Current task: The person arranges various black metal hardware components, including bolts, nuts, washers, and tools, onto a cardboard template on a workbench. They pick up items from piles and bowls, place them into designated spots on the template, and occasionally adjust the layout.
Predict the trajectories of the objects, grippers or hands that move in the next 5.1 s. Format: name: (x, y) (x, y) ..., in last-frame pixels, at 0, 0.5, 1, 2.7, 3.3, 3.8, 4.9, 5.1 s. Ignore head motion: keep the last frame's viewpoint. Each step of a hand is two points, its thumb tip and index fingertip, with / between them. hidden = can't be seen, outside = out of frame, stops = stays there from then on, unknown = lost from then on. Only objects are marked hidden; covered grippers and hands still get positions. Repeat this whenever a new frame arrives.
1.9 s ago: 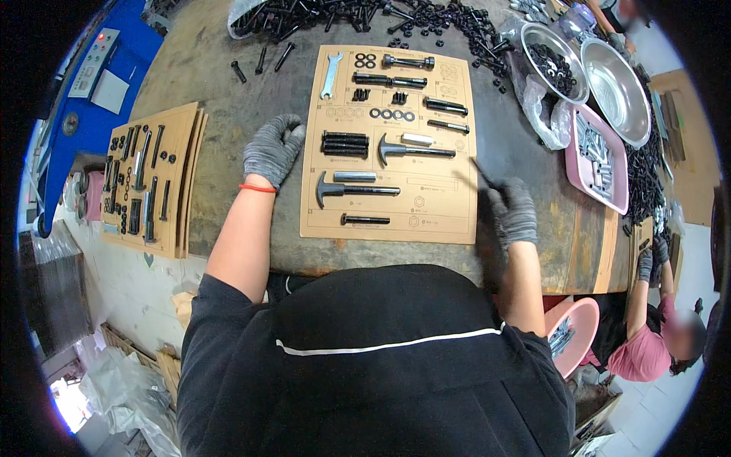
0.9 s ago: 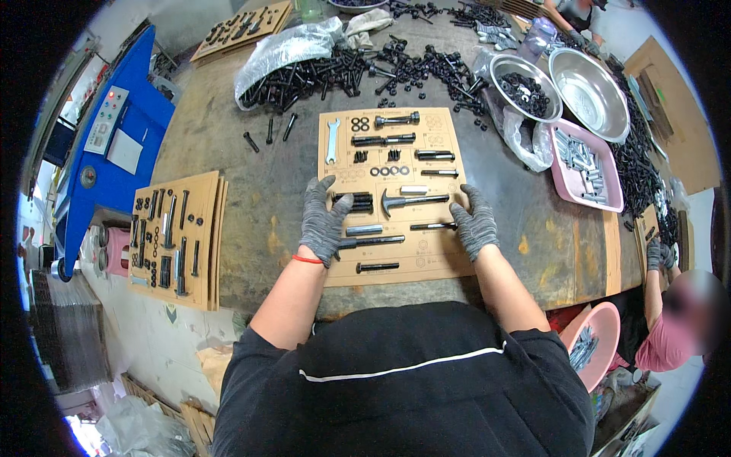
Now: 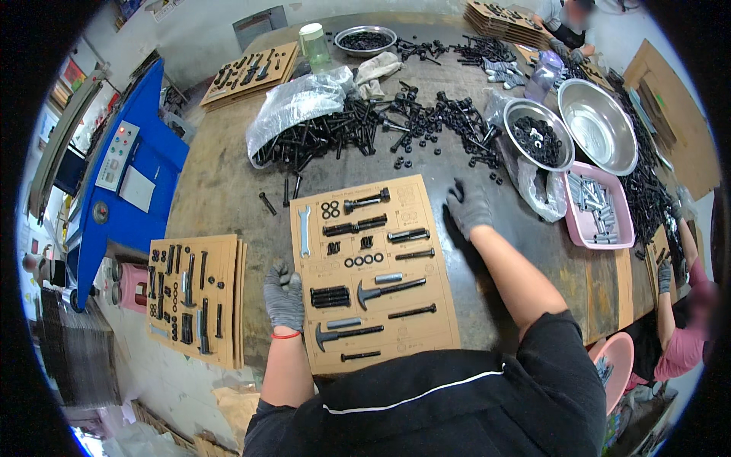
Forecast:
cardboard hardware template: (370, 272) (393, 266) stops
bunch of black nuts: hidden (440, 128) (491, 213) (502, 213) stops
group of six black nuts: hidden hidden hidden (506, 240) (502, 244) (509, 251) (428, 189) (428, 187)
left hand: (295, 277)/(284, 265) (307, 278)/(301, 267) (311, 272)/(307, 261) (499, 239)/(489, 229) (492, 254)/(485, 238) (496, 266)/(486, 250) (420, 201)/(412, 185) (424, 198)/(417, 180)
right hand: (450, 197)/(458, 180) (429, 143)/(437, 127) (487, 218)/(486, 211) (504, 248)/(505, 235) (508, 252)/(508, 240) (507, 254)/(510, 239) (433, 199)/(432, 190) (429, 198)/(425, 186)

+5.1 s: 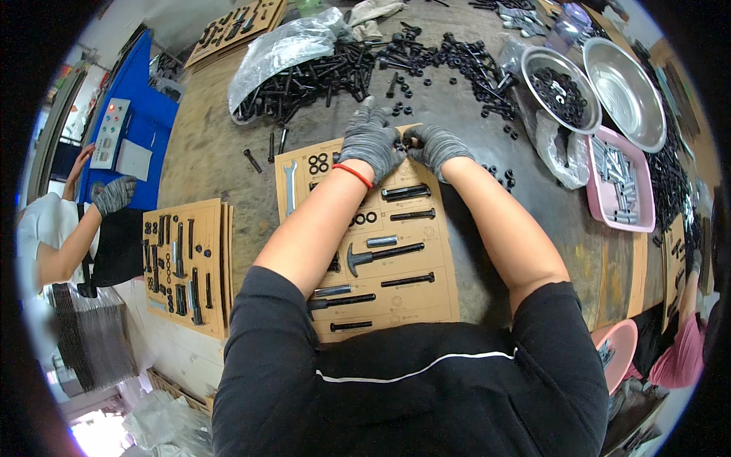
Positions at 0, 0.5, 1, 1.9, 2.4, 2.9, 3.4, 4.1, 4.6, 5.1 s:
left hand: (400, 155)/(393, 134) (471, 194)/(461, 169) (464, 190)/(456, 177) (366, 194)/(360, 180) (311, 231)/(308, 217) (302, 229)/(294, 210) (284, 209)/(278, 198) stops
right hand: (409, 154)/(405, 139) (519, 187)/(515, 172) (508, 196)/(509, 182) (509, 195)/(512, 186) (337, 218)/(332, 210) (332, 220)/(327, 206) (492, 182)/(499, 171) (491, 181)/(497, 175) (496, 181)/(495, 162) (499, 178)/(502, 167)

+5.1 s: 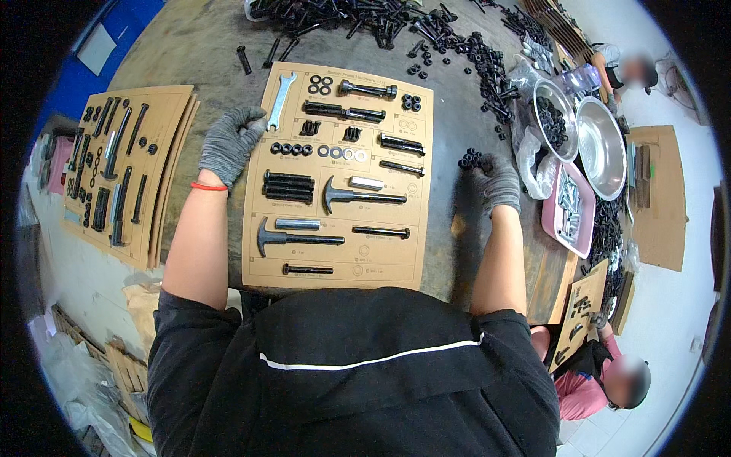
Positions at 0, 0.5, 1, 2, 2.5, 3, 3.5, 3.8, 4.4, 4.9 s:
group of four small black nuts: (484, 163) (404, 123) stops
black hex nut: hidden hidden hidden hidden hidden hidden (385, 237) (361, 248) (230, 222) (230, 222)
black hex nut: hidden hidden hidden hidden hidden hidden hidden hidden (355, 266) (212, 220)
left hand: (261, 125)/(259, 115) (257, 126)/(255, 115) (254, 125)/(253, 114) (260, 128)/(261, 117) (256, 124)/(256, 112) (257, 118)/(254, 110) (257, 117)/(254, 110) (257, 116)/(255, 107) (258, 117)/(254, 109) (227, 138)/(227, 127)
right hand: (474, 172)/(480, 164) (407, 130)/(407, 116) (469, 170)/(471, 159) (462, 163)/(464, 150) (464, 183)/(471, 174) (412, 190)/(414, 180) (389, 243)/(390, 231) (363, 256)/(363, 241) (357, 276)/(360, 260) (411, 104)/(425, 91)

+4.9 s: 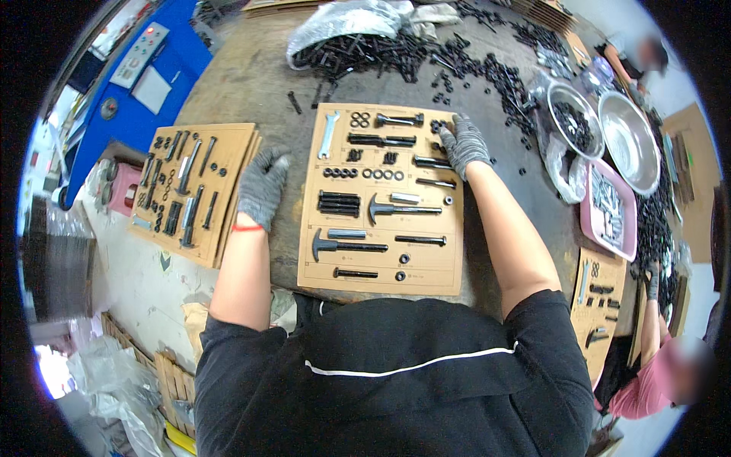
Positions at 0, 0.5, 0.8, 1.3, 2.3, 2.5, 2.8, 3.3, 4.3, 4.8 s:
cardboard hardware template: (383, 194) (380, 198) (383, 211) (372, 239) (354, 219) (352, 219) (349, 223) (349, 227) (325, 216) (275, 203)
silver wrench: (328, 135) (328, 135) (328, 135) (328, 135) (409, 158) (411, 158) (411, 159) (322, 158) stops
left hand: (288, 163)/(288, 155) (336, 307)/(340, 302) (365, 314)/(367, 311) (296, 314)/(308, 299) (269, 291)/(276, 282) (271, 289)/(280, 283) (280, 292)/(290, 282) (333, 300)/(333, 285) (274, 273)/(268, 248) (222, 245)/(216, 233)
right hand: (444, 129)/(456, 116) (459, 116)/(467, 116) (483, 143)/(493, 142) (492, 223)/(499, 217) (418, 157)/(416, 144) (422, 156)/(422, 146) (421, 156)/(420, 146) (422, 142)/(421, 139) (393, 112)/(395, 110) (318, 131)/(320, 129)

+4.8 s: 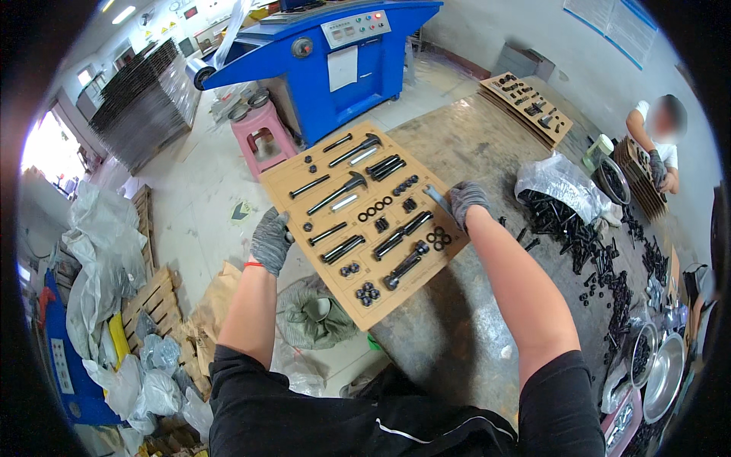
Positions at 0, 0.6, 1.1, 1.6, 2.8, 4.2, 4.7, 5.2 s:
cardboard hardware template: (365, 222) (381, 220) stops
cardboard hardware template: hidden hidden hidden hidden outside (525, 379) (514, 368) (514, 368)
left hand: (285, 214)/(289, 203) (276, 228)/(268, 216) (510, 396)/(535, 376) (582, 378)/(596, 355) (541, 320)/(552, 291) (496, 304)/(501, 289) (491, 299)/(494, 287) (492, 300)/(490, 286)
right hand: (448, 195)/(450, 196) (519, 278)/(524, 267) (563, 422)/(568, 417) outside outside (466, 426)/(443, 417) (564, 345)/(567, 338) (588, 276)/(588, 273)

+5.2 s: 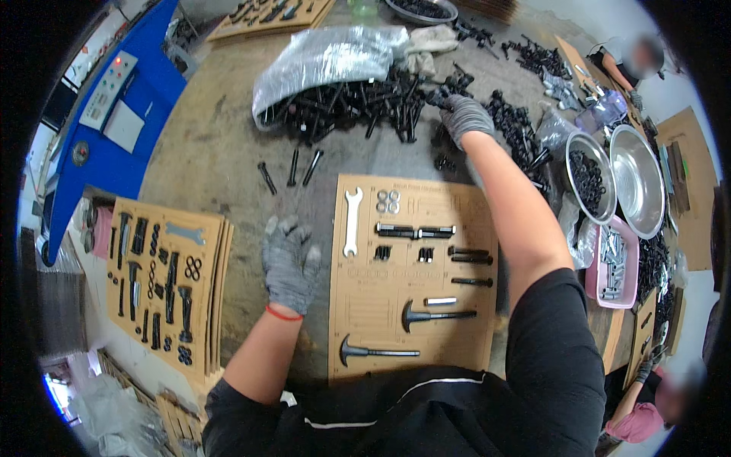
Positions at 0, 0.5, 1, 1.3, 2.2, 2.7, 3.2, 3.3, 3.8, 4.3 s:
large-headed black bolt: (439, 101) (431, 203) (436, 205) (429, 201) stops
left hand: (316, 246)/(306, 232) (313, 248)/(308, 228) (406, 223)/(406, 199) (412, 208)/(407, 188) (412, 208)/(410, 190) (408, 211)/(408, 193) (408, 211)/(407, 194) (409, 211)/(407, 194) (408, 212)/(410, 189) (345, 256)/(337, 220)
right hand: (448, 116)/(448, 112) (434, 205)/(433, 199) (542, 176)/(539, 168) (535, 179)/(536, 167) (456, 204)/(458, 192) (458, 201)/(458, 191) (455, 199)/(456, 185) (456, 206)/(456, 192) (452, 198)/(453, 191) (577, 189)/(577, 180)

